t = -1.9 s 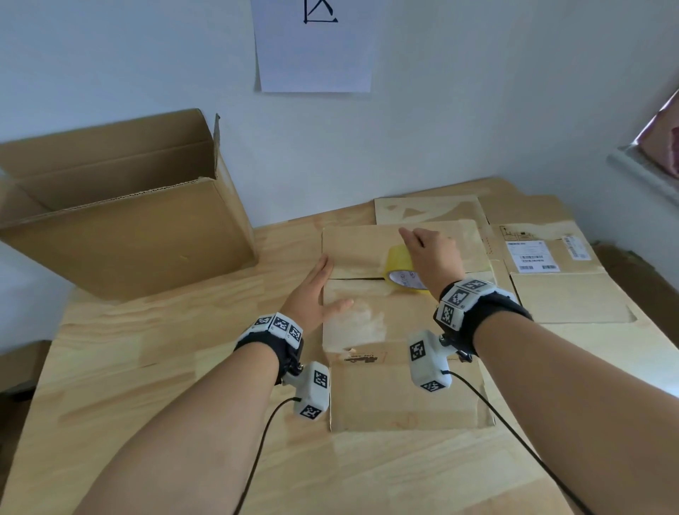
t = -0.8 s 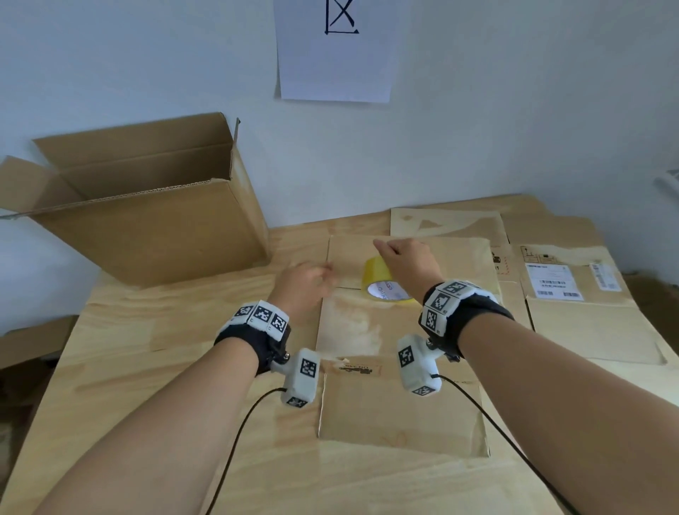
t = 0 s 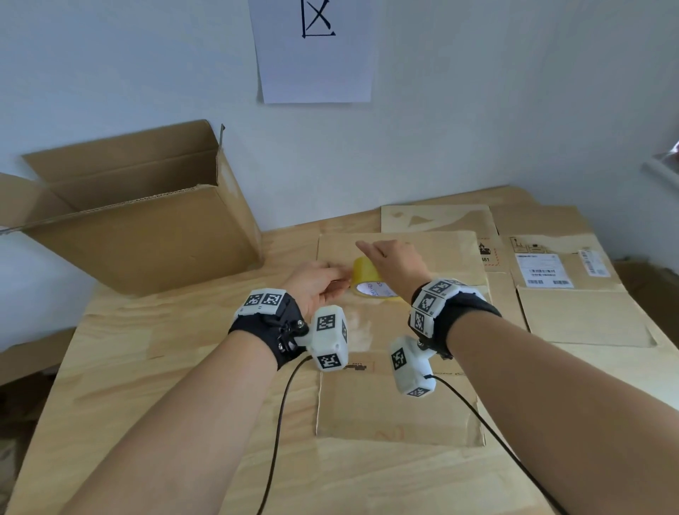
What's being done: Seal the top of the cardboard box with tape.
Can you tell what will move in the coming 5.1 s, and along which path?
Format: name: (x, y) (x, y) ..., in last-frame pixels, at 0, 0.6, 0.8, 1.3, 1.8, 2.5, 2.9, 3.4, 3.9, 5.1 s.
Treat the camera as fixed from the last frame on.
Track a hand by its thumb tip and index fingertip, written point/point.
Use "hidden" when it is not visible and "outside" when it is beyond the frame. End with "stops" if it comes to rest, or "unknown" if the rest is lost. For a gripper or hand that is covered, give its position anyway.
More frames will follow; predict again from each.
yellow tape roll: (373, 280) (372, 282) (373, 281) (375, 279) (375, 282) (370, 280) (369, 282) (350, 281) (346, 282) (337, 279)
left hand: (350, 270)/(348, 269) (347, 265)/(346, 267) (353, 260)/(350, 262) (338, 256)/(336, 257) (334, 261)/(332, 259) (299, 267)/(296, 264) (318, 278)/(312, 266) (316, 276)/(311, 264) (279, 253)/(297, 264) (312, 271)/(312, 275)
right hand: (360, 247)/(376, 270) (362, 247)/(373, 268) (361, 262)/(374, 257) (355, 251)/(366, 253) (347, 253)/(348, 256) (351, 249)/(353, 255) (350, 251)/(352, 257) (324, 250)/(327, 256) (321, 253)/(323, 259) (327, 250)/(349, 267)

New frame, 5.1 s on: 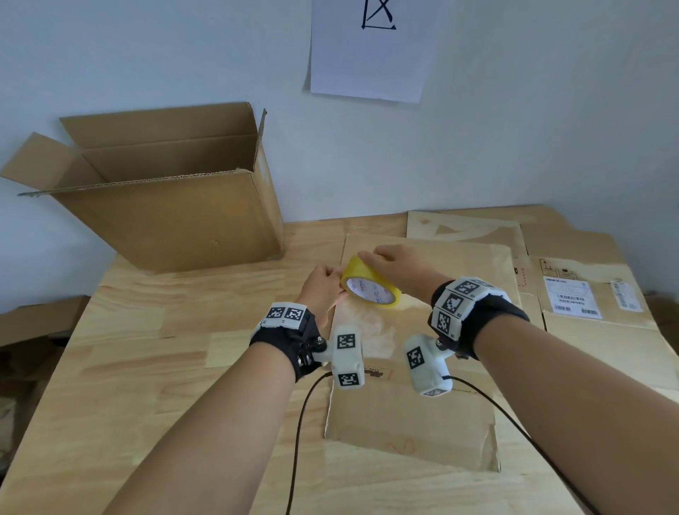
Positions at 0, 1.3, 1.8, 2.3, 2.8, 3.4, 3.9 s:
yellow tape roll: (369, 282) (406, 286) (424, 286) (411, 289) (407, 288) (400, 289) (396, 288)
left hand: (340, 269)/(340, 275) (337, 268)/(341, 274) (340, 272)/(344, 274) (334, 263)/(339, 270) (329, 255)/(328, 269) (311, 268)/(312, 277) (318, 277)/(319, 286)
right hand: (362, 251)/(384, 272) (387, 257)/(412, 271) (405, 255)/(423, 266) (388, 264)/(400, 277) (389, 256)/(409, 268) (381, 259)/(394, 280) (377, 257)/(390, 278)

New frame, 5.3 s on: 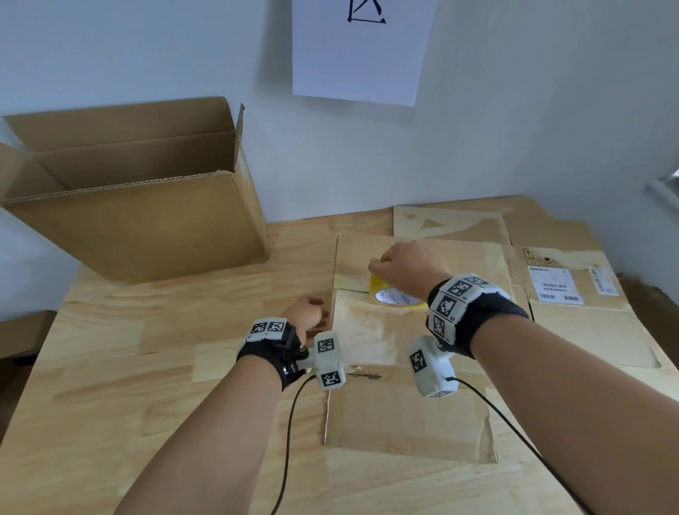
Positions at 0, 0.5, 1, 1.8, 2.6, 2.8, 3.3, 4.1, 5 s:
yellow tape roll: (397, 291) (396, 291) (396, 293) (401, 290) (406, 289) (406, 287) (427, 289) (451, 299) (449, 302)
left hand: (325, 311)/(324, 304) (322, 278)/(343, 290) (362, 319)/(346, 275) (358, 301)/(333, 272) (351, 296)/(342, 270) (361, 304)/(343, 269) (360, 288)/(346, 268) (352, 290)/(350, 269) (356, 277)/(350, 270)
right hand: (375, 258)/(385, 279) (376, 257)/(385, 276) (377, 260)/(391, 282) (372, 256)/(392, 278) (389, 257)/(417, 273) (390, 256)/(417, 272) (404, 258)/(413, 268) (427, 262)/(454, 285) (430, 264)/(441, 285)

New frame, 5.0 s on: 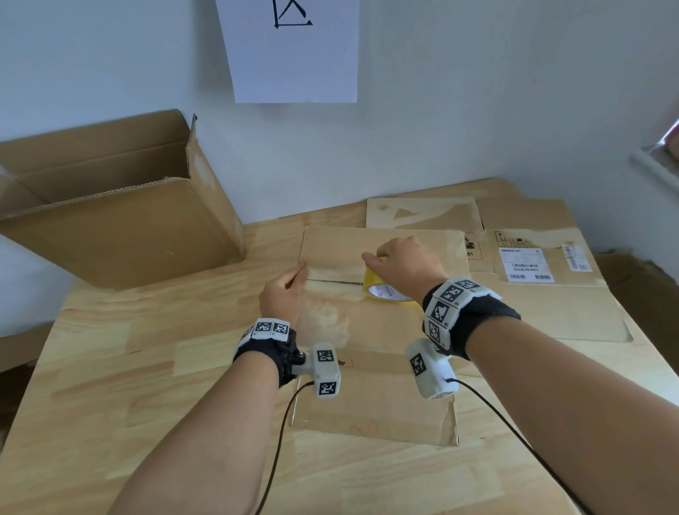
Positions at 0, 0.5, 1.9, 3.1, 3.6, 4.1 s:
yellow tape roll: (389, 286) (386, 286) (401, 282) (451, 281) (474, 285) (495, 288)
left hand: (306, 268)/(303, 263) (313, 271)/(297, 257) (338, 277)/(294, 258) stops
right hand: (368, 251)/(383, 270) (368, 251)/(379, 264) (380, 261)/(400, 273) (415, 254)/(451, 269) (435, 258)/(472, 271) (449, 258)/(477, 271)

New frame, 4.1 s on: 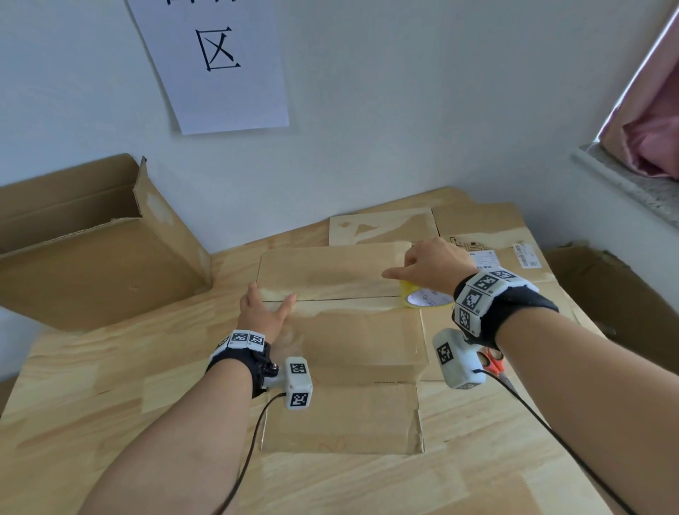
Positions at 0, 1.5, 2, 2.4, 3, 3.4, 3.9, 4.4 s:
yellow tape roll: (428, 293) (459, 306) (456, 312) (454, 311) (456, 312) (459, 293) (460, 295) (462, 302)
left hand: (293, 295)/(251, 282) (293, 295)/(252, 281) (295, 295)/(253, 281) (294, 295)/(252, 280) (294, 295)/(252, 281) (286, 294)/(268, 271) (277, 313)/(290, 301) (313, 316)/(316, 296)
right hand: (382, 269)/(412, 278) (421, 288)/(428, 286) (425, 287)/(424, 298) (424, 284)/(422, 295) (423, 286)/(423, 297) (422, 268)/(424, 280) (423, 270)/(427, 281) (425, 276)/(428, 284)

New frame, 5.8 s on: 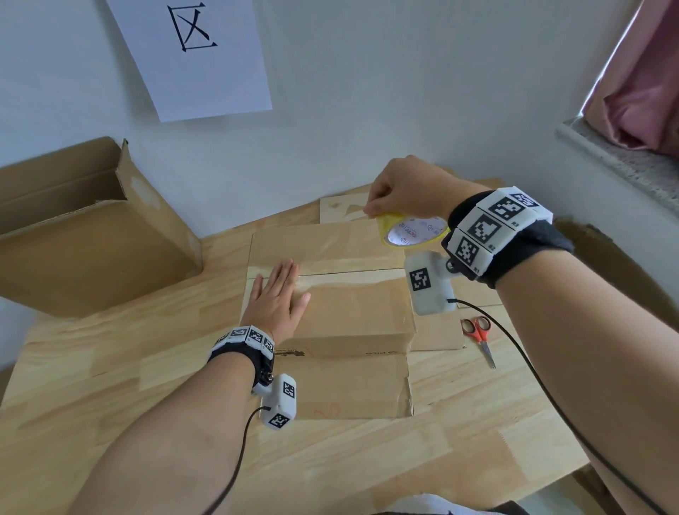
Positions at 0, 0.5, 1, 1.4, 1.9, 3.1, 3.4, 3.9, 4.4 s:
yellow tape roll: (413, 227) (446, 272) (442, 276) (439, 283) (437, 285) (418, 300) (400, 313) stops
cardboard box with closed top flaps: (330, 293) (331, 292) (332, 292) (333, 290) (334, 289) (324, 282) (313, 283) (306, 281) (307, 282)
left hand: (305, 293)/(294, 262) (308, 292)/(298, 263) (309, 292)/(298, 262) (310, 291)/(299, 262) (310, 291)/(300, 262) (296, 277)/(275, 238) (279, 270)/(269, 243) (346, 307)/(337, 270) (367, 330)/(352, 276)
right hand: (368, 208)/(372, 213) (409, 250)/(414, 255) (412, 257)/(412, 264) (413, 258)/(411, 269) (414, 257)/(413, 268) (397, 274)/(397, 249) (379, 286)/(387, 262) (383, 285)/(390, 266) (381, 286)/(389, 268)

